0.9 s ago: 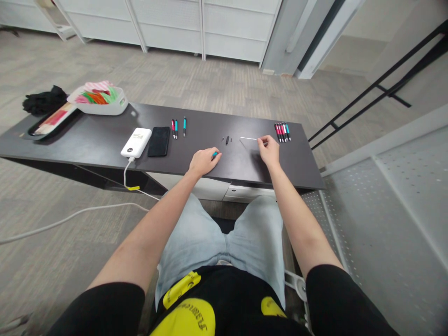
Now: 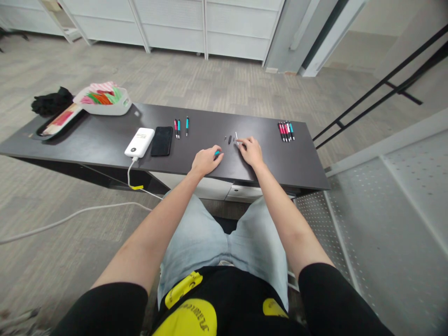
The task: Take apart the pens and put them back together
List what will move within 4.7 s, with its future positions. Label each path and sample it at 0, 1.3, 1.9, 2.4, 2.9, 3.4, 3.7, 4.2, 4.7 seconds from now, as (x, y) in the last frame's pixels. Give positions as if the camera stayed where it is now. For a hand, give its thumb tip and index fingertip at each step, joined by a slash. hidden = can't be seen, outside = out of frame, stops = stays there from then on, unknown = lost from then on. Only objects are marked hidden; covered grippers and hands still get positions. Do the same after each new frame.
teal pen barrel: (218, 153) (225, 150) (249, 142) (242, 140) (246, 136) (245, 143) stops
left hand: (221, 154)/(221, 152) (224, 150)/(229, 148) (212, 152)/(207, 141) stops
right hand: (239, 145)/(234, 143) (234, 158)/(234, 155) (249, 145)/(249, 144) (245, 137)/(242, 136) (249, 136)/(246, 135) (247, 141)/(245, 135) (245, 141)/(245, 134) (248, 141)/(249, 136) (252, 148)/(249, 146)

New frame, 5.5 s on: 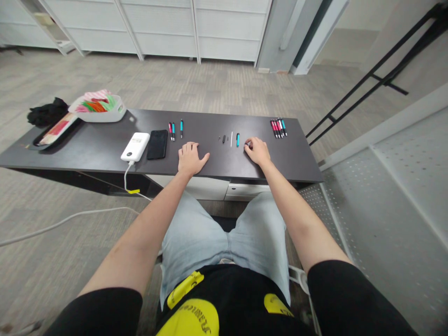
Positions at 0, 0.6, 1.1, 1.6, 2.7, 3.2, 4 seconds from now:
teal pen barrel: (238, 140) (238, 141) (258, 133) (255, 139) (253, 139) (254, 140) (245, 144)
left hand: (207, 153)/(200, 145) (207, 154)/(199, 146) (207, 154)/(201, 145) (218, 152)/(219, 149) (228, 150)/(227, 146) (227, 149)/(226, 151) (221, 136)/(220, 136)
right hand: (246, 146)/(243, 145) (240, 145)/(234, 139) (253, 131)/(256, 137) (251, 134)/(256, 140) (246, 137)/(253, 141) (248, 136)/(255, 139) (239, 147)/(243, 148)

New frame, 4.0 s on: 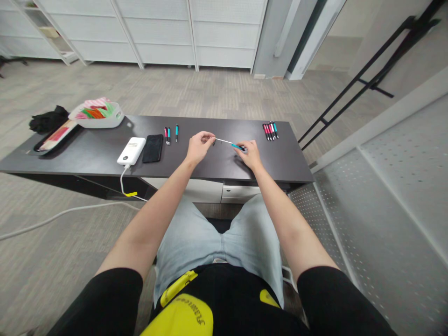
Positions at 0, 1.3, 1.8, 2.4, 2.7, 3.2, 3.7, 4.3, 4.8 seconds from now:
teal pen barrel: (237, 147) (236, 147) (235, 146) (240, 142) (239, 143) (239, 143) (224, 160) stops
white ink refill: (224, 141) (229, 142) (230, 142) (237, 135) (236, 136) (235, 135) (217, 154) stops
left hand: (214, 139)/(213, 139) (224, 140)/(223, 134) (229, 141)/(226, 134) (219, 143)/(219, 141) (225, 145)/(220, 144) (224, 151)/(217, 152) (214, 143)/(210, 146) stops
right hand: (232, 149)/(236, 150) (230, 149)/(230, 150) (230, 149)/(229, 148) (235, 145)/(236, 144) (236, 145)/(236, 146) (234, 144)/(237, 146) (218, 163)/(224, 165) stops

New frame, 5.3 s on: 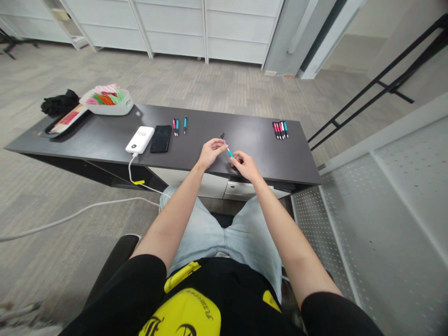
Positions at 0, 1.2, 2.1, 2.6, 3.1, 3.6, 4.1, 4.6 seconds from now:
black pen grip section: (223, 135) (223, 135) (212, 145) (215, 147) (219, 150) (221, 152) stops
left hand: (230, 146)/(223, 144) (227, 142)/(224, 131) (212, 137)/(206, 140) (215, 139)/(208, 142) (219, 143)/(211, 145) (223, 148)/(214, 148) (223, 151)/(214, 150) (224, 153)/(216, 151)

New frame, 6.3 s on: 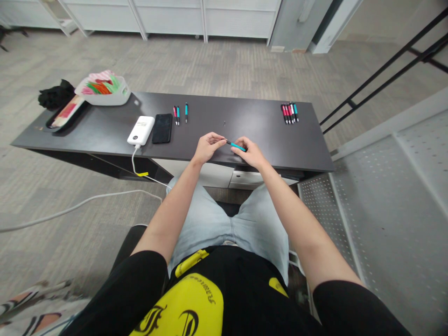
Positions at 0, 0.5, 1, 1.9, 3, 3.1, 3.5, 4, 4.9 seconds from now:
small pen tip cone: (224, 122) (224, 122) (224, 122) (224, 122) (225, 131) (226, 133) (225, 137) stops
left hand: (231, 142)/(220, 140) (232, 142)/(221, 141) (231, 142)/(220, 141) (232, 144)/(224, 140) (230, 132)/(223, 132) (230, 134)/(223, 134) (229, 137)/(222, 136) (228, 139)/(222, 137) (230, 135)/(222, 140)

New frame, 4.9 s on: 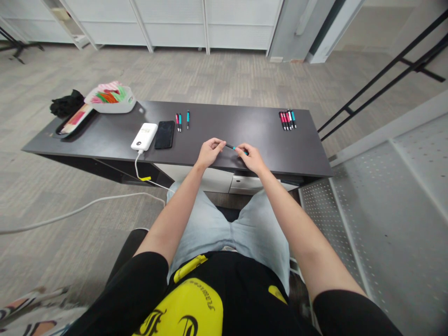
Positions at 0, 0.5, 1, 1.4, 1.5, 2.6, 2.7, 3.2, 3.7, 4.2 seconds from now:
teal pen barrel: (238, 149) (240, 151) (240, 150) (238, 149) (237, 149) (246, 145) (248, 143) (251, 144) (251, 143) (270, 130)
black pen grip section: (230, 146) (229, 146) (229, 146) (230, 147) (231, 147) (233, 146) (237, 148) (245, 155) (245, 156) (269, 142)
small pen tip cone: (225, 144) (225, 144) (225, 145) hidden hidden hidden hidden (241, 163) (243, 163) (269, 148)
left hand: (229, 141)/(222, 146) (230, 140)/(223, 146) (228, 139)/(222, 150) (227, 142)/(223, 151) (227, 142)/(223, 151) (231, 145)/(226, 154) (235, 149)/(230, 156) (233, 146)/(229, 153) (231, 152)/(228, 143) (232, 153)/(228, 143)
right hand: (232, 148)/(235, 154) (230, 149)/(236, 152) (230, 152)/(236, 151) (233, 148)/(237, 154) (233, 147)/(236, 155) (239, 140)/(249, 144) (243, 138)/(253, 140) (248, 136)/(255, 135) (246, 138)/(252, 132) (265, 132)/(270, 132)

